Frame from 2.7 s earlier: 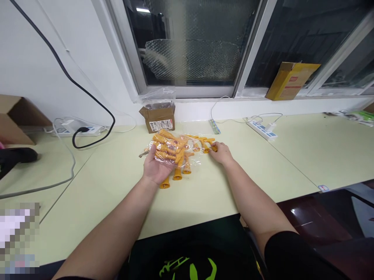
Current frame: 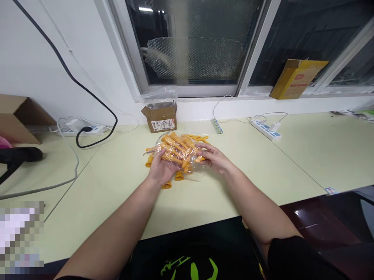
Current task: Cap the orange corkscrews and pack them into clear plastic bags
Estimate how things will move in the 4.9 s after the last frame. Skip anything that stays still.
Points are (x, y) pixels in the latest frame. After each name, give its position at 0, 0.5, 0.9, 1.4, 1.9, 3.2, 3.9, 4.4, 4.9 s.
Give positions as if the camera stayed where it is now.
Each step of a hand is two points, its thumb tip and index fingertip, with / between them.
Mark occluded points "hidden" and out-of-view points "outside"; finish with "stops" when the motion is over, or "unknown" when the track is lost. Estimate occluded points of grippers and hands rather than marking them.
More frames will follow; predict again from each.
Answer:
clear plastic bag of orange corkscrews: (178, 151) (175, 150) (174, 149) (175, 149) (177, 147) (179, 153) (181, 155) (179, 164) (191, 154)
left hand: (167, 148)/(176, 143) (163, 148)/(171, 141) (162, 148)/(172, 142) (165, 151)/(174, 146) (164, 150)/(175, 144) (175, 153)/(182, 148) (176, 153)/(182, 150) (172, 151)/(185, 151) (169, 148)/(186, 150)
right hand: (198, 153)/(196, 147) (200, 149)/(197, 146) (198, 153)/(194, 144) (200, 152)/(196, 144) (201, 149)/(199, 143) (194, 157)/(189, 146) (199, 153)/(205, 145) (197, 166)/(190, 149) (196, 160)/(197, 150)

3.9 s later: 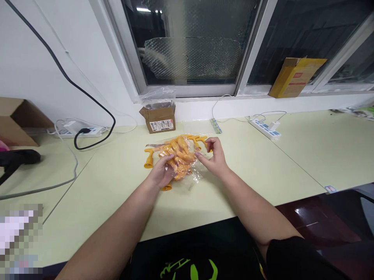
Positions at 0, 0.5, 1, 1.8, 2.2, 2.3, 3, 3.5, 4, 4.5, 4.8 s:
clear plastic bag of orange corkscrews: (179, 156) (178, 164) (190, 155) (185, 155) (187, 154) (187, 155) (184, 152) (183, 151) (182, 155) stops
left hand: (174, 154)/(181, 151) (170, 152)/(183, 152) (167, 149)/(184, 151) (185, 164)/(180, 153) (183, 166)/(183, 151) (184, 167)/(184, 154) (184, 160)/(181, 151) (183, 161)/(182, 151) (181, 156)/(179, 152) (179, 160)/(175, 147) (180, 164)/(174, 149)
right hand: (197, 153)/(203, 145) (196, 167)/(189, 150) (194, 161)/(196, 150) (192, 169)/(189, 154) (194, 169)/(189, 154) (193, 169)/(188, 155) (190, 164)/(190, 154) (192, 161)/(194, 149) (193, 163)/(191, 153) (193, 168)/(190, 156) (191, 165)/(189, 152)

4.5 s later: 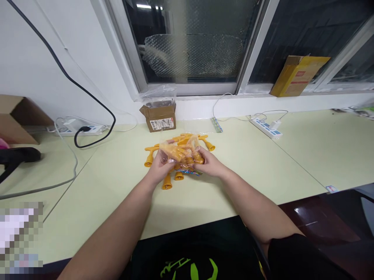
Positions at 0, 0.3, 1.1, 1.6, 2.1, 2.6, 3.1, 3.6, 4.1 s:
clear plastic bag of orange corkscrews: (182, 154) (182, 155) (183, 158) (183, 157) (183, 156) (184, 159) (187, 161) (190, 163) (192, 164)
left hand: (179, 159)/(176, 146) (181, 163)/(175, 148) (185, 168)/(178, 150) (186, 166)/(181, 153) (179, 156)/(174, 147) (180, 159)/(177, 148) (185, 167)/(179, 151) (176, 158)/(179, 151) (178, 157)/(175, 157)
right hand: (193, 167)/(190, 155) (192, 164)/(190, 151) (193, 159)/(192, 152) (194, 159)/(193, 152) (196, 161)/(192, 152) (194, 160)/(194, 148) (204, 154)/(202, 151) (210, 145)/(209, 146) (208, 148)/(209, 149)

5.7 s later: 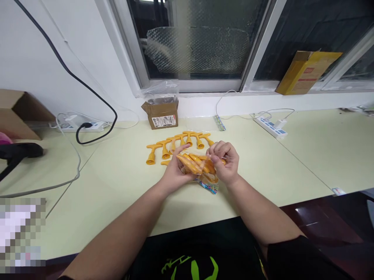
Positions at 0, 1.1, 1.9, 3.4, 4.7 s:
clear plastic bag of orange corkscrews: (199, 169) (195, 166) (201, 170) (194, 161) (199, 177)
right hand: (213, 158)/(220, 161) (206, 163)/(200, 155) (212, 142)/(205, 145) (207, 153)/(208, 152) (214, 142)/(211, 149)

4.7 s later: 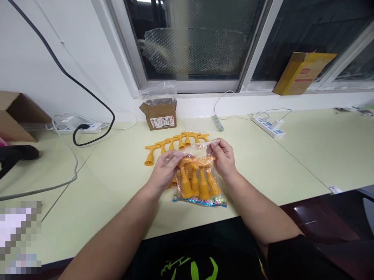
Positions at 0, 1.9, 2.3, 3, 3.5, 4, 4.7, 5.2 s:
clear plastic bag of orange corkscrews: (198, 177) (186, 204) (183, 201) (186, 204) (183, 200) (186, 183) (193, 160) (195, 160)
left hand: (183, 153)/(184, 157) (176, 154)/(174, 158) (177, 153)/(177, 156) (177, 153)/(181, 158) (178, 155)/(181, 156) (174, 150)/(178, 146) (195, 173)/(193, 151) (190, 161)/(186, 146)
right hand: (212, 143)/(209, 149) (194, 185)/(171, 182) (196, 178)/(172, 178) (187, 171)/(177, 172) (186, 171)/(177, 165) (193, 155)/(188, 149) (208, 141)/(209, 144) (208, 144)/(205, 139)

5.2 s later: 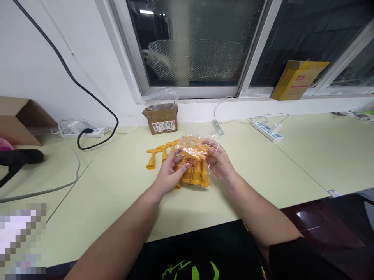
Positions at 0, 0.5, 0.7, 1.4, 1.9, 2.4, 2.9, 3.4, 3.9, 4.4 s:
clear plastic bag of orange corkscrews: (196, 163) (195, 163) (201, 163) (261, 141) (255, 138) stops
empty clear plastic bag: (207, 128) (207, 128) (207, 128) (207, 128) (207, 128) (207, 128) (207, 128) (207, 131) (222, 123) (179, 147)
left hand: (191, 164)/(187, 150) (192, 167)/(192, 154) (192, 167)/(191, 153) (164, 153)/(165, 151) (157, 156)/(157, 153) (158, 161)/(155, 154) (159, 161)/(156, 154) (159, 161)/(155, 154) (159, 155)/(154, 148) (173, 155)/(161, 139)
right hand: (208, 148)/(205, 143) (209, 148)/(211, 152) (215, 143)/(217, 148) (273, 142)/(271, 142) (248, 143)/(249, 141) (207, 152)/(208, 146) (217, 138)/(213, 137) (219, 139)/(216, 136) (229, 134)/(229, 133) (198, 151)/(199, 153)

